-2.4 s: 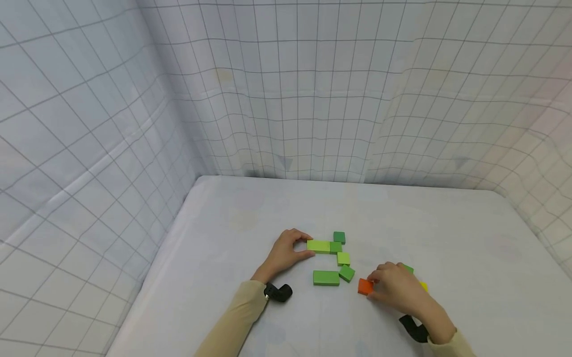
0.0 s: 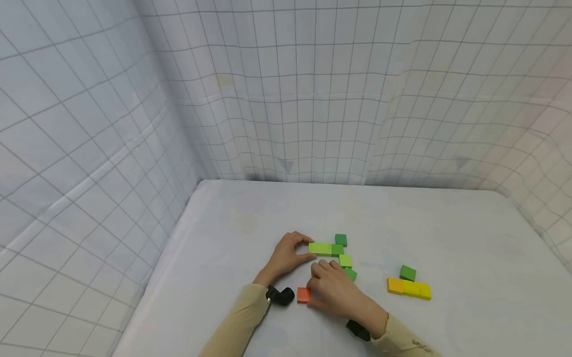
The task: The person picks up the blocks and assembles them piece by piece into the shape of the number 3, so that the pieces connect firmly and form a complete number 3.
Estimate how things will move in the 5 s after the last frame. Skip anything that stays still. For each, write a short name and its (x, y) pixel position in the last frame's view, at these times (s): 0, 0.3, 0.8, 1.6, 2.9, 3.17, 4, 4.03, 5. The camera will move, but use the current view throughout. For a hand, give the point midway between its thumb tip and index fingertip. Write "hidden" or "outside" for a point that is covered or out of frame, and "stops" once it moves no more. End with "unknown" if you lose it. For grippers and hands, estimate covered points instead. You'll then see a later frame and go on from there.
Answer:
red-orange square block: (304, 295) (304, 293) (302, 290) (304, 286) (305, 280) stops
right hand: (299, 297) (299, 295) (299, 292) (300, 288) (301, 282) stops

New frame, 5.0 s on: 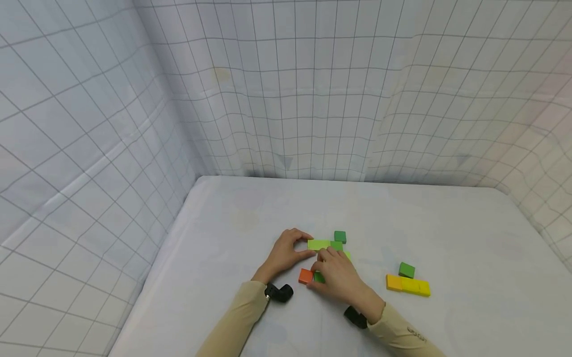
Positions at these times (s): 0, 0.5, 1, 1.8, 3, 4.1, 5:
green square block: (407, 270) (407, 270) (407, 270) (407, 270) (358, 229) (339, 218) (337, 225)
right hand: (301, 279) (301, 280) (301, 280) (387, 256) (354, 229) (334, 218) (331, 224)

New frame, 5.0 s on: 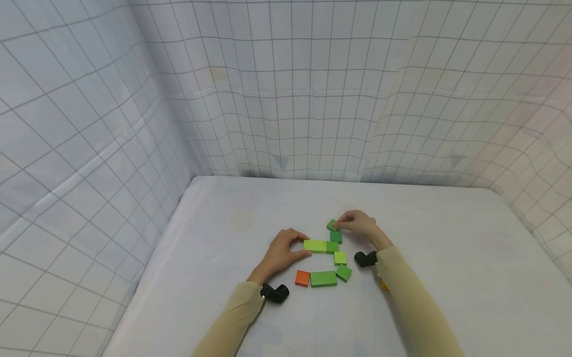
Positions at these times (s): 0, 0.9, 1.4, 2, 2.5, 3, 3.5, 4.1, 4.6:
long yellow block: (408, 286) (408, 286) (410, 286) (396, 278) (396, 270) (374, 227) (360, 217) (327, 204) (319, 214)
golden yellow square block: (383, 286) (383, 286) (388, 278) (373, 264) stops
right hand: (327, 224) (370, 259) (382, 278) (369, 266) (388, 270) (366, 228) (356, 220) (326, 205) (318, 213)

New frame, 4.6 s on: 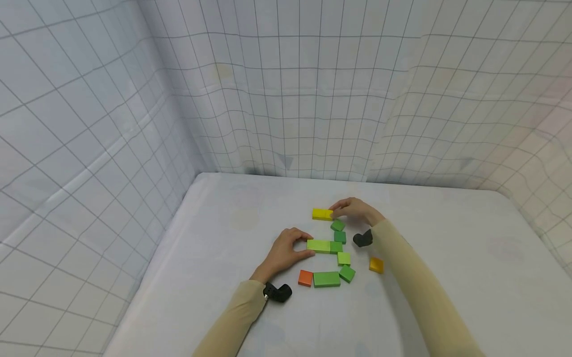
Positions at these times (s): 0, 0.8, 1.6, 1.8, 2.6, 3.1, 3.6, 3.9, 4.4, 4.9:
golden yellow square block: (376, 265) (376, 265) (376, 265) (376, 265) (350, 211) (317, 202) (305, 209) (304, 213) stops
right hand: (321, 214) (322, 216) (352, 243) (366, 260) (342, 211) (309, 201) (300, 209) (297, 211) (298, 215) (298, 215)

